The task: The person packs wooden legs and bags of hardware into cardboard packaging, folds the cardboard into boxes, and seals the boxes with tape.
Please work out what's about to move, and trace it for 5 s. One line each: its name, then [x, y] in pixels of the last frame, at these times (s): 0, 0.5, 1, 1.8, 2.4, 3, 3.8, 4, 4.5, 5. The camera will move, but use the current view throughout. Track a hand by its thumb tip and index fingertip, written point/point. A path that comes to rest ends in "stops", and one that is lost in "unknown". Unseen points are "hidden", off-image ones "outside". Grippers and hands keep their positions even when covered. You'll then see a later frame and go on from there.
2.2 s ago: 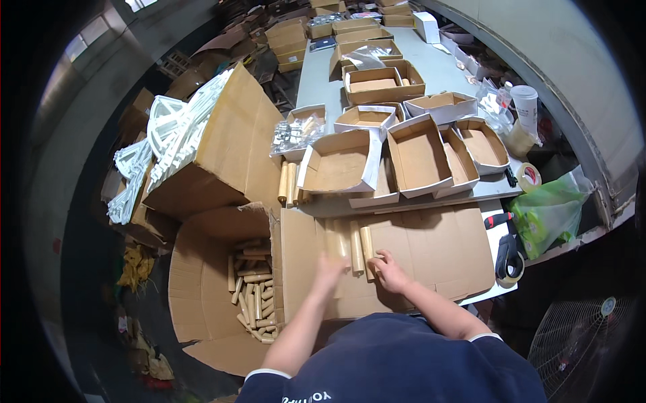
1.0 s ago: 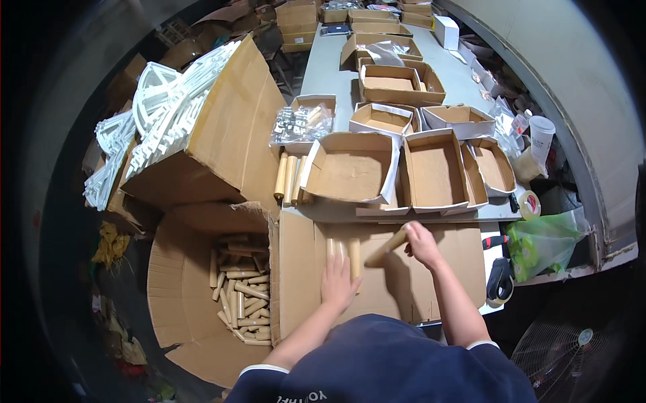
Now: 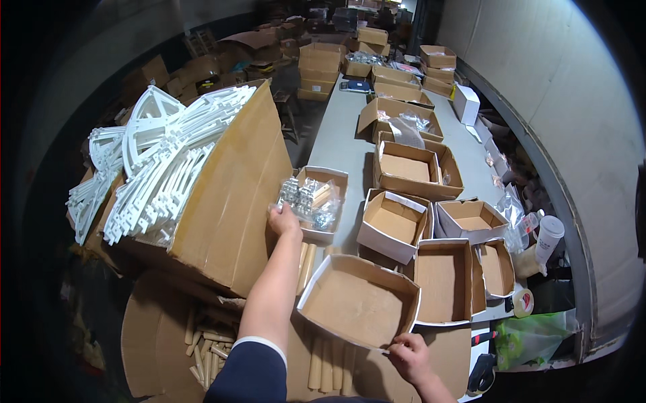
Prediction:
wide white cardboard tray: [359, 300] [314, 278] [305, 279] stops
narrow white cardboard tray: [319, 201] [319, 201] [319, 201] [318, 199] [325, 156] [398, 345] [429, 342] [430, 333] [359, 330] [336, 342]
clear bag of metal brackets: [301, 197] [305, 236] [390, 380] [369, 371] [373, 375] hidden hidden hidden [378, 368] [378, 368]
clear bag of wooden blocks: [322, 195] [322, 195] [322, 195] [322, 195] [316, 154] [406, 369] [371, 377] [364, 368] hidden hidden
small bags of screws: [324, 217] [324, 217] [324, 217] [324, 217] [328, 172] [395, 340] [420, 337] [424, 328] [366, 325] [334, 348]
left hand: [286, 203]/[283, 208] [285, 206]/[291, 196] outside [291, 215]/[280, 212] [279, 203]/[277, 195] [395, 384]/[397, 363] [351, 375]/[352, 380] [344, 358]/[344, 363] [365, 380]/[345, 362] [350, 369]/[335, 354]
right hand: [390, 352]/[392, 350] [347, 313]/[351, 298] [400, 362]/[388, 353] [376, 357]/[384, 345] [370, 354]/[378, 341] [414, 391]/[417, 372] [445, 377]/[440, 381] [450, 371]/[448, 362] [398, 366]/[410, 336] [379, 371]/[395, 341]

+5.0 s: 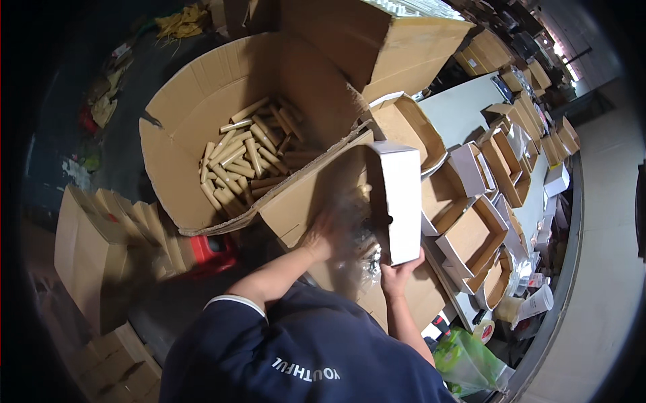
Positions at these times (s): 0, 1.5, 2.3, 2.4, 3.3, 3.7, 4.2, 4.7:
narrow white cardboard tray: [378, 201] [424, 124] stops
small clear hardware packet: hidden hidden hidden hidden hidden hidden [292, 259] [342, 284]
left hand: [351, 243]/[357, 217] [310, 246]/[315, 215] [305, 200]/[307, 177] [309, 202]/[310, 182] [347, 258]/[361, 241] [299, 232]/[304, 220] [292, 263]/[290, 262] [346, 290]/[346, 293]
right hand: [382, 257]/[415, 243] [338, 225]/[353, 206] [398, 303]/[408, 301] [401, 303]/[410, 302] [373, 287]/[404, 272] [342, 256]/[356, 240] [366, 280]/[381, 262] [378, 301]/[393, 284]

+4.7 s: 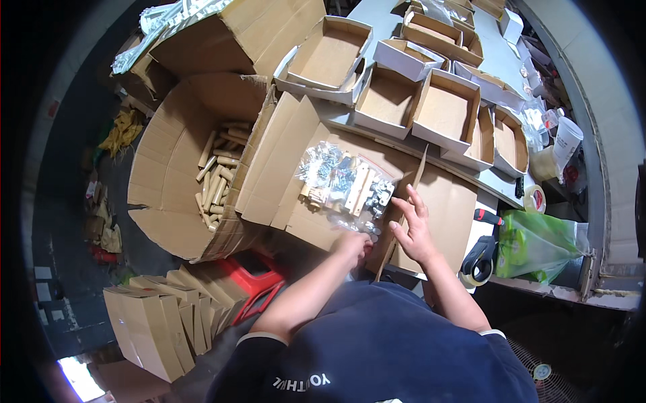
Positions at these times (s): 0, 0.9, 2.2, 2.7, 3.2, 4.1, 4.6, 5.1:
cardboard packaging sheet / box: [351, 196] [337, 192] [352, 197] [349, 200] [352, 196] [353, 195] [353, 195] [348, 197]
black tape dispenser: [477, 261] [477, 261] [477, 261] [477, 261] [448, 193] [389, 195] [426, 218] [461, 212]
left hand: [369, 235]/[371, 238] [295, 192]/[284, 173] [358, 216]/[353, 188] [351, 216]/[347, 193] [359, 211]/[353, 194] [357, 209]/[354, 197] [356, 215]/[351, 196] [343, 204]/[338, 176]
right hand: [392, 225]/[396, 201] [355, 210]/[359, 186] [363, 209]/[368, 187] [457, 230]/[464, 224] [439, 218]/[455, 191] [384, 206]/[369, 185] [421, 222]/[409, 210] [459, 225]/[458, 205]

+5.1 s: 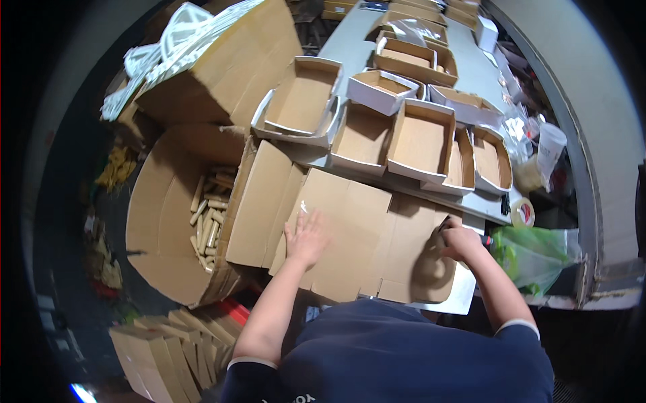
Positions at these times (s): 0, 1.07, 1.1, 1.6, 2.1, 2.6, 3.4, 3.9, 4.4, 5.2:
cardboard packaging sheet / box: [335, 235] [345, 241] [342, 243] [343, 243] [342, 247] [339, 244] [343, 248] [341, 240] [345, 245] [347, 246]
black tape dispenser: [447, 240] [476, 279] [476, 279] [476, 279] [476, 279] [476, 279] [419, 233] [347, 213] [337, 245] [331, 259]
left hand: [331, 243]/[324, 216] [315, 195]/[309, 180] [315, 196]/[311, 182] [316, 196]/[314, 187] [350, 212]/[343, 218] [350, 206]/[351, 192] [351, 205]/[350, 204] [356, 185]/[354, 196] [361, 182]/[351, 194] [355, 216]/[354, 208]
right hand: [446, 252]/[444, 233] [378, 208]/[379, 201] [379, 207]/[380, 201] [381, 206]/[380, 202] [383, 203]/[383, 220] [381, 200]/[389, 202] [405, 253]/[431, 248] [335, 238]/[359, 220] [326, 264]/[349, 240] [322, 271]/[347, 251]

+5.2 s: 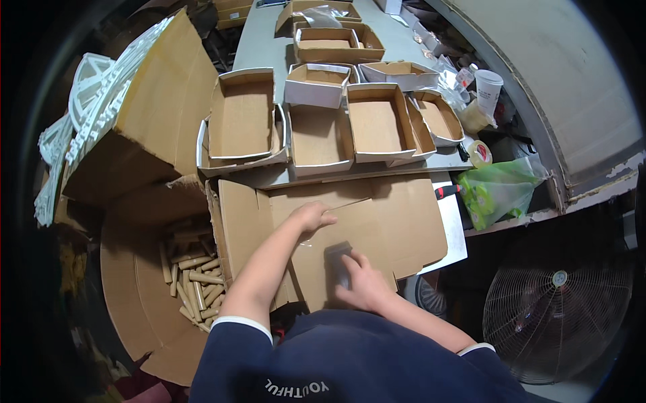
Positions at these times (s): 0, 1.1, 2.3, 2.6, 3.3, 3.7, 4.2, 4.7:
cardboard packaging sheet / box: [338, 250] [333, 225] [340, 219] [338, 220] [336, 216] [330, 217] [319, 220] [336, 256]
black tape dispenser: [339, 270] [341, 232] [360, 289] [366, 303] [382, 288] [462, 229] [460, 221] hidden
left hand: [334, 219]/[327, 211] [312, 272]/[290, 259] [342, 259]/[324, 220] [344, 264]/[346, 234] [333, 261]/[340, 250] [336, 270]/[332, 263] [318, 246]/[313, 248] [334, 293]/[314, 287]
right hand: [339, 286]/[349, 256] [374, 258]/[389, 249] [367, 301]/[368, 285] [372, 319]/[374, 302] [361, 268]/[362, 263] [457, 244]/[454, 231] [359, 208]/[359, 204] [390, 215]/[367, 213]

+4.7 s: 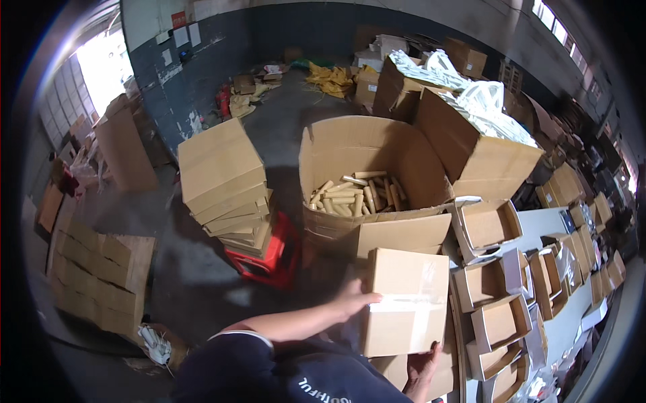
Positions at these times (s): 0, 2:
cardboard packaging sheet / box: [407, 302] [253, 155]
left hand: [382, 298]/[381, 285] [199, 152]/[212, 145]
right hand: [440, 343]/[435, 329] [305, 186]/[318, 168]

